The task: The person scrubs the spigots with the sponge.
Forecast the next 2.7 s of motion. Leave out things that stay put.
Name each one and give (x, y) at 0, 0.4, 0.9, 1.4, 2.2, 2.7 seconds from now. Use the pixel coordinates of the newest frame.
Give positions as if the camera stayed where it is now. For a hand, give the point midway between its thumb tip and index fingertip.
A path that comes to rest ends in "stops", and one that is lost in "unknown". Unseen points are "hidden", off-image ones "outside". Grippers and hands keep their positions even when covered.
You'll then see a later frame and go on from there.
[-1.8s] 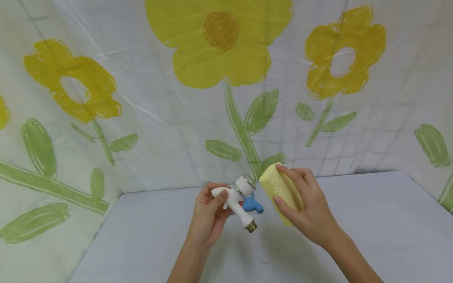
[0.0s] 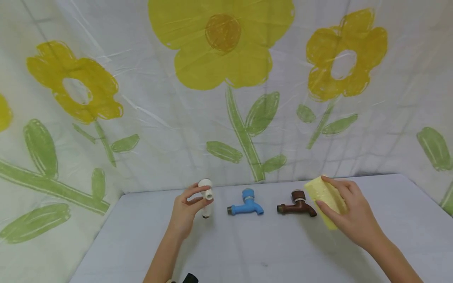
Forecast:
white plastic spigot: (207, 196) (204, 196) (207, 201) (208, 205) stops
yellow sponge: (326, 200) (332, 202) (338, 200) (340, 200) (342, 207) (339, 204)
left hand: (208, 195) (207, 201) (210, 207) (211, 210) stops
right hand: (318, 191) (325, 191) (331, 191) (332, 190) (335, 195) (333, 192)

